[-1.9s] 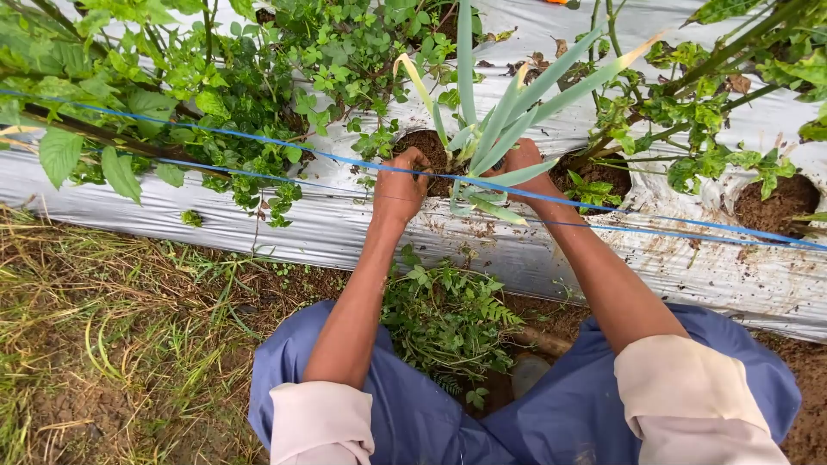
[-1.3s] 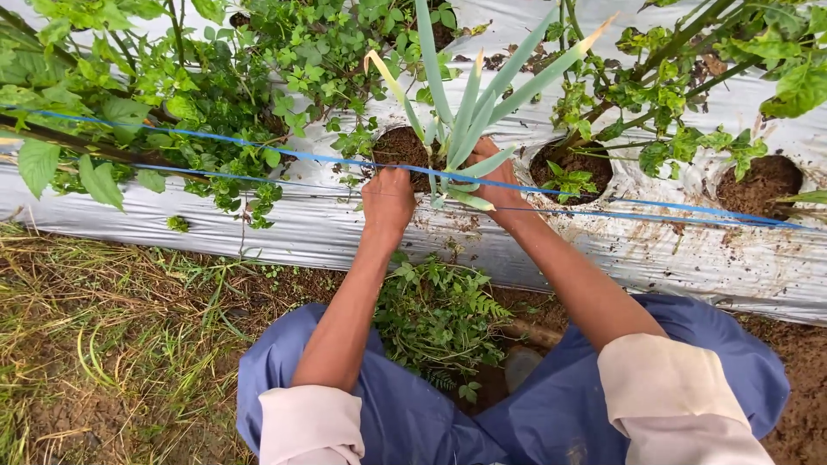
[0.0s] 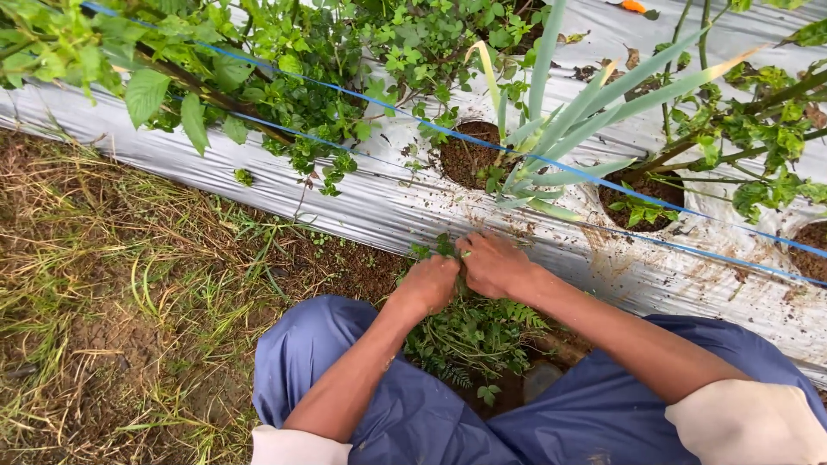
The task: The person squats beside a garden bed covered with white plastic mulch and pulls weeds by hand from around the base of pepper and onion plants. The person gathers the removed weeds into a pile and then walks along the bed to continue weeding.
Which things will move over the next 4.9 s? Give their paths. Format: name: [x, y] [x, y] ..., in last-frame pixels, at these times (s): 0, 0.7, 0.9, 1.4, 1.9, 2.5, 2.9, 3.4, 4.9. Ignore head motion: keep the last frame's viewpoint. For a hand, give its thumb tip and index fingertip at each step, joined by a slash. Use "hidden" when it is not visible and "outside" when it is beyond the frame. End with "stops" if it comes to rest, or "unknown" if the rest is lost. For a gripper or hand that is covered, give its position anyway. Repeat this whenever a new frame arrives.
leafy clover-like weed clump: [424, 46] [424, 46] [424, 46] [424, 46] [424, 46] [424, 46] [424, 46] [424, 46] [427, 6]
left hand: [454, 288]/[450, 282] [460, 216]/[460, 199] [485, 234]/[478, 205] [484, 238]/[487, 219] [496, 246]/[497, 227] [457, 297]/[468, 282] [468, 291]/[472, 280] [427, 289]/[427, 280] [413, 89]/[400, 84]
right hand: [478, 266]/[463, 243] [482, 184]/[454, 212] [492, 184]/[455, 207] [497, 184]/[456, 205] [500, 196]/[475, 211] [482, 255]/[468, 257] [494, 274]/[497, 282] [461, 303]/[470, 301] [433, 89]/[449, 85]

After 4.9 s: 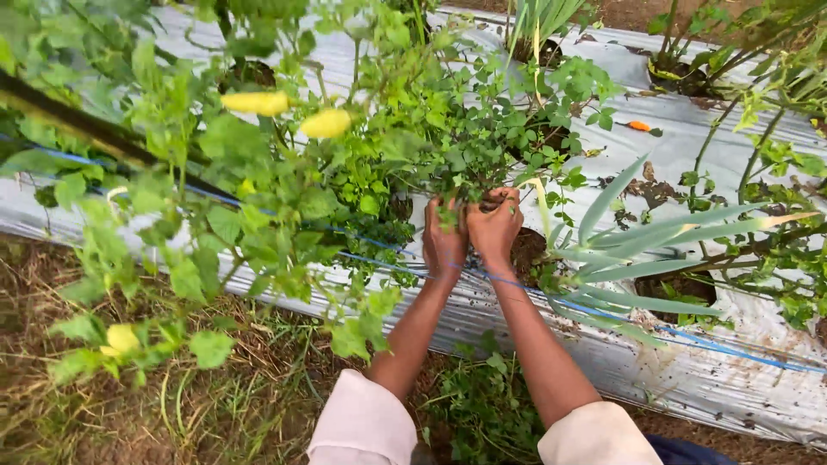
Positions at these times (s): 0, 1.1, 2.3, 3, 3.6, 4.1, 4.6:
left hand: [460, 201]/[445, 194] [460, 214]/[459, 214] [456, 214]/[450, 206] [460, 216]/[452, 202] [459, 212]/[456, 205] stops
right hand: [477, 199]/[494, 196] [485, 201]/[483, 197] [476, 203]/[480, 200] [483, 207]/[483, 198] [474, 204]/[471, 200] [480, 193]/[477, 196] [483, 190]/[478, 193]

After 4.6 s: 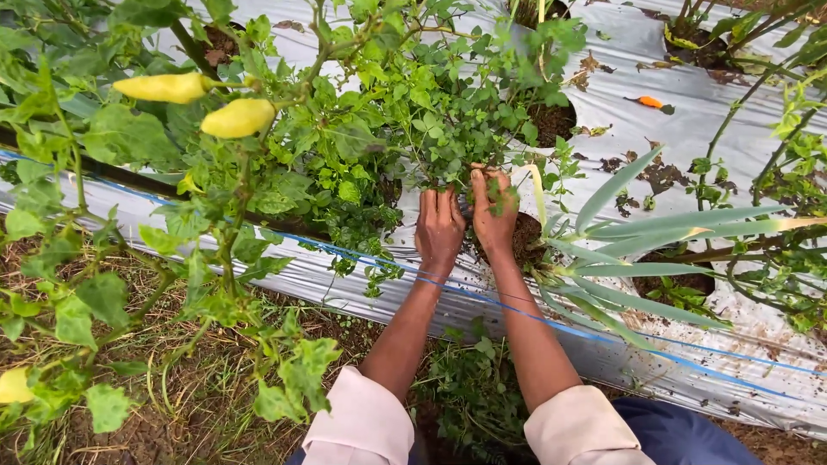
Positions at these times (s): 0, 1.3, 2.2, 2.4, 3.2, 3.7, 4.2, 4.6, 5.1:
left hand: [450, 196]/[452, 195] [461, 207]/[466, 185] [456, 197]/[467, 188] [453, 199]/[469, 181] [465, 205]/[460, 192] [453, 215]/[455, 192] [456, 216]/[454, 193] [453, 210]/[455, 192] [455, 192]/[448, 186]
right hand: [477, 175]/[473, 177] [480, 200]/[477, 200] [476, 185]/[471, 187] [480, 185]/[469, 189] [476, 180]/[481, 176] [477, 171]/[470, 175] [477, 168]/[483, 173] [500, 180]/[492, 185] [487, 190]/[509, 181]

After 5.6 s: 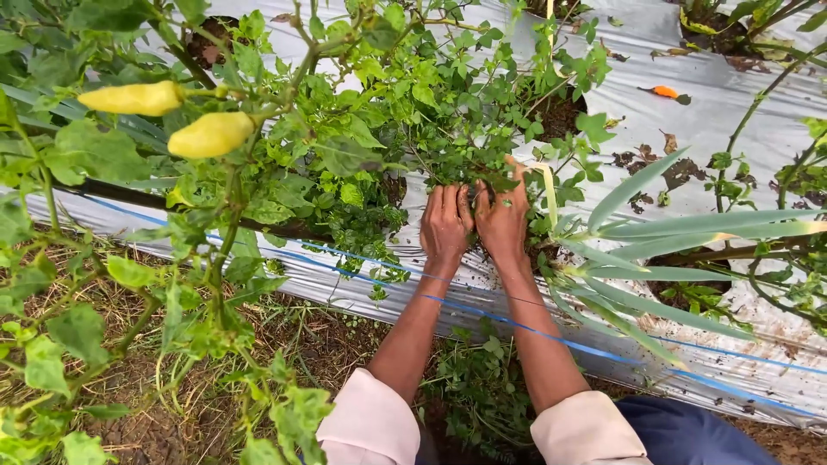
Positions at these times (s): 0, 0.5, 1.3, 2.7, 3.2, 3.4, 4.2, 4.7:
leafy clover-like weed clump: [478, 129] [480, 128] [477, 119] [478, 106] [478, 110] [479, 104] [472, 100] [471, 95]
left hand: [464, 192]/[460, 193] [461, 191]/[460, 193] [465, 211]/[461, 194] [466, 194]/[455, 168] [470, 202]/[459, 195] [469, 203]/[465, 195] [441, 200]/[445, 191] [445, 202]/[445, 184]
right hand: [483, 179]/[488, 175] [495, 188]/[490, 189] [471, 187]/[481, 178] [486, 172]/[486, 173] [469, 173]/[489, 164] [470, 174]/[476, 192] [469, 178]/[487, 152] [467, 175]/[478, 169]

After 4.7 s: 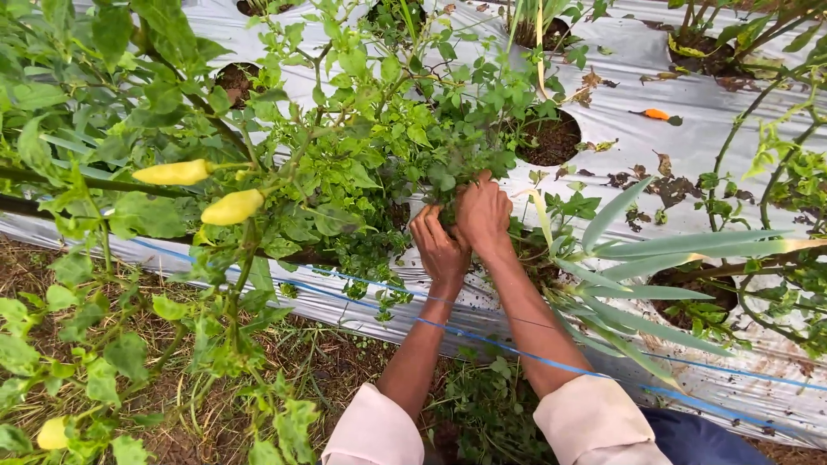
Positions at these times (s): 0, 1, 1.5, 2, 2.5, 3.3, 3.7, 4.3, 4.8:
leafy clover-like weed clump: [465, 127] [471, 130] [469, 134] [471, 135] [470, 145] [471, 154] stops
left hand: [444, 226]/[443, 209] [451, 222]/[445, 213] [453, 219]/[446, 215] [451, 222]/[449, 221] [439, 219]/[436, 202] [466, 236]/[450, 206] [466, 224]/[453, 212] [468, 229]/[453, 209] [461, 233]/[451, 205]
right hand: [466, 199]/[476, 193] [475, 187]/[472, 188] [476, 200]/[473, 198] [484, 196]/[475, 198] [493, 205]/[496, 187] [477, 206]/[483, 184] [469, 202]/[482, 205] [475, 190]/[483, 194] [480, 188]/[477, 199]

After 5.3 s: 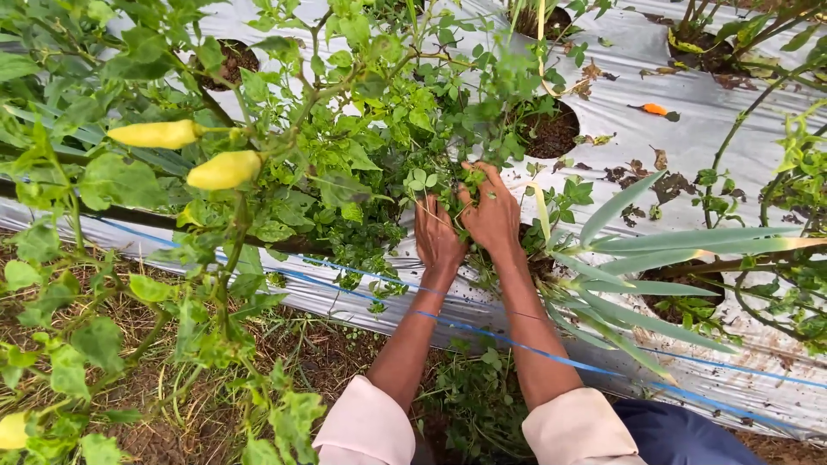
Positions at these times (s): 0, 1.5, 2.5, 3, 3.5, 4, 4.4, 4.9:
leafy clover-like weed clump: [473, 142] [481, 150] [477, 153] [479, 151] [479, 153] [479, 152] [481, 156] [467, 187]
left hand: [467, 235]/[442, 208] [469, 216]/[445, 196] [469, 223]/[439, 193] [463, 226]/[454, 195] [476, 232]/[457, 199] [469, 230]/[460, 201] [470, 226]/[456, 201] [439, 224]/[437, 225]
right hand: [465, 191]/[467, 173] [469, 179]/[478, 185] [476, 176]/[472, 178] [481, 179]/[481, 186] [483, 183]/[478, 206] [485, 178]/[473, 190] [484, 177]/[477, 195] [473, 246]/[477, 220]

